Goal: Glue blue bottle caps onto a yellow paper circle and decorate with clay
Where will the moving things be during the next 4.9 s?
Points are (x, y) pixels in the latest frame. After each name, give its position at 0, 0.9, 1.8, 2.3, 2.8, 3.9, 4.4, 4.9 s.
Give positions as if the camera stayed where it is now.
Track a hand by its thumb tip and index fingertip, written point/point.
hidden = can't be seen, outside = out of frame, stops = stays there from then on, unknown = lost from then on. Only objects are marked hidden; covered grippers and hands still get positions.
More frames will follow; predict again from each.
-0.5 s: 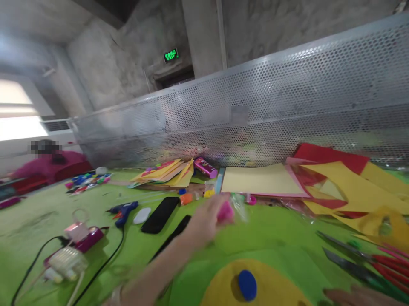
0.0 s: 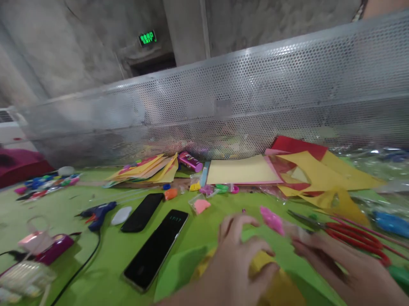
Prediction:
bag of pink clay: (273, 221) (240, 211) (232, 222) (235, 232) (239, 230) (235, 256) (233, 250) (224, 229)
piece of pink clay: hidden hidden hidden hidden hidden hidden (245, 234) (273, 168)
left hand: (267, 257)/(271, 255) (237, 222)/(238, 235) (239, 228)/(232, 203) (244, 243)/(238, 204) (237, 238)/(238, 249) (247, 243)/(244, 250) (244, 230)/(244, 241) (228, 214)/(232, 221)

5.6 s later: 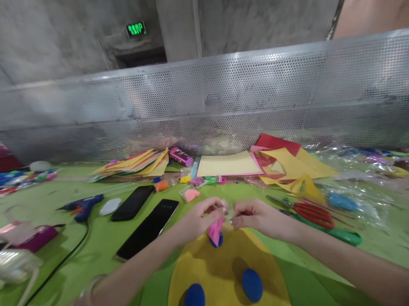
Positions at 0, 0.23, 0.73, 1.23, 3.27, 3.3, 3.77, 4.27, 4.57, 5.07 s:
bag of pink clay: (217, 228) (212, 223) (212, 228) (186, 186) (178, 191) stops
piece of pink clay: (248, 196) (245, 213) (244, 209) (235, 196) hidden hidden hidden (215, 206) (222, 208) (229, 202)
left hand: (224, 208)/(225, 213) (221, 203)/(219, 210) (221, 206)/(216, 215) (184, 175)/(188, 178) unknown
right hand: (226, 220)/(236, 227) (226, 221)/(235, 225) (231, 215)/(234, 218) (237, 201)/(225, 191) (237, 199)/(235, 175) (240, 187)/(237, 169) (191, 200)/(202, 176) (215, 205)/(211, 196) (222, 208)/(213, 205) (224, 204)/(225, 211)

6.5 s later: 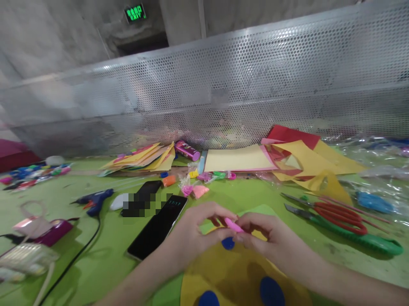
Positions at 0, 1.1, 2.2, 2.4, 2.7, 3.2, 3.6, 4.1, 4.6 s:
piece of pink clay: (234, 226) (230, 232) (225, 249) (225, 250) (226, 250) (227, 252) (228, 253) (234, 259) (236, 252)
left hand: (232, 230)/(234, 218) (230, 232)/(226, 232) (219, 244)/(220, 236) (219, 246)/(220, 230) (225, 249)/(223, 216) (223, 245)/(226, 203) (221, 253)/(231, 202) (231, 273)/(233, 206) (240, 262)/(237, 205)
right hand: (233, 234)/(234, 240) (234, 234)/(231, 237) (234, 250)/(232, 247) (237, 248)/(232, 238) (237, 251)/(232, 238) (235, 250)/(231, 233) (235, 246)/(231, 236) (235, 240)/(230, 234) (236, 236)/(231, 235)

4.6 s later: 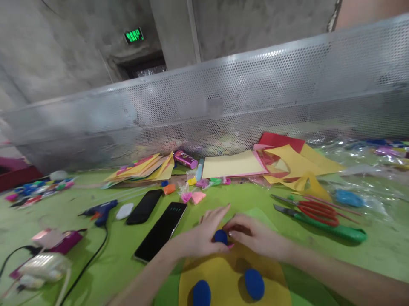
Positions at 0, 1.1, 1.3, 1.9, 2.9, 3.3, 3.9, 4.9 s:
bag of pink clay: (186, 196) (186, 196) (186, 196) (186, 196) (188, 195) (197, 192) (221, 210) (232, 197)
piece of pink clay: (228, 247) (217, 243) stops
left hand: (232, 255)/(229, 207) (224, 257)/(222, 211) (223, 256)/(221, 210) (226, 255)/(221, 210) (191, 198)/(186, 185) (193, 190)/(196, 186) (222, 210)/(220, 207) (182, 185)/(181, 177)
right hand: (228, 233)/(224, 233) (237, 249)/(222, 247) (237, 249)/(221, 246) (240, 243)/(225, 243) (241, 237)/(227, 235) (237, 211)/(228, 200) (234, 209)/(239, 219) (242, 192)/(240, 197)

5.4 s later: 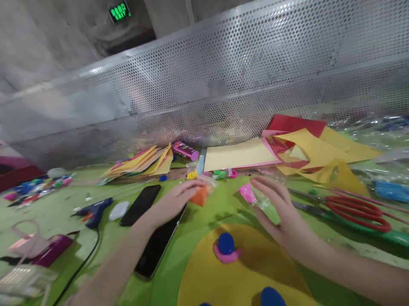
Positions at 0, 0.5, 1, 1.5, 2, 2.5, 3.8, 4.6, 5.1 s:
bag of orange clay: (201, 195) (240, 212) (230, 214) (236, 217) (231, 217) (231, 215) (232, 211) (238, 225) (238, 228)
left hand: (194, 186)/(202, 186) (237, 216)/(236, 229) (242, 220)/(245, 230) (244, 230)/(242, 245) (245, 228)/(240, 246) (239, 219)/(239, 204) (237, 213)/(233, 205) (250, 219)/(247, 221) (249, 219)/(244, 226)
right hand: (257, 204)/(250, 183) (258, 213)/(252, 219) (253, 226)/(244, 228) (252, 213)/(249, 226) (264, 226)/(237, 225) (253, 211)/(236, 210) (255, 214)/(245, 224) (261, 221)/(249, 230) (262, 222)/(250, 229)

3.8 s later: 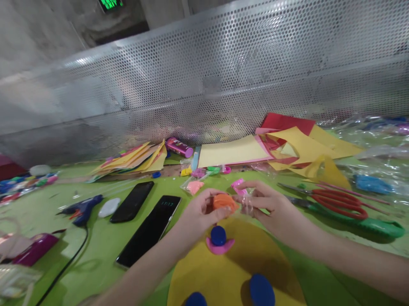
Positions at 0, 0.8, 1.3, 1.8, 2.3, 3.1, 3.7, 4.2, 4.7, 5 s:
bag of orange clay: (225, 202) (230, 214) (229, 216) (230, 220) (229, 221) (217, 209) (224, 218) (223, 238) (228, 237) (232, 239)
piece of orange clay: hidden hidden hidden (255, 226) (257, 226) (261, 199) (268, 209) (265, 220) (268, 223) (268, 222)
left hand: (230, 205)/(226, 198) (242, 210)/(240, 212) (241, 209)/(237, 217) (245, 214)/(241, 216) (245, 214)/(238, 204) (222, 195)/(217, 201) (229, 201)/(225, 201) (230, 211)/(234, 216) (234, 214)/(239, 223) (239, 218)/(245, 227)
right hand: (247, 206)/(238, 215) (253, 212)/(241, 220) (253, 212)/(242, 219) (257, 213)/(246, 225) (258, 211)/(248, 223) (250, 194)/(254, 210) (244, 210)/(248, 218) (247, 223)/(253, 234) (245, 223)/(252, 238) (243, 223)/(248, 236)

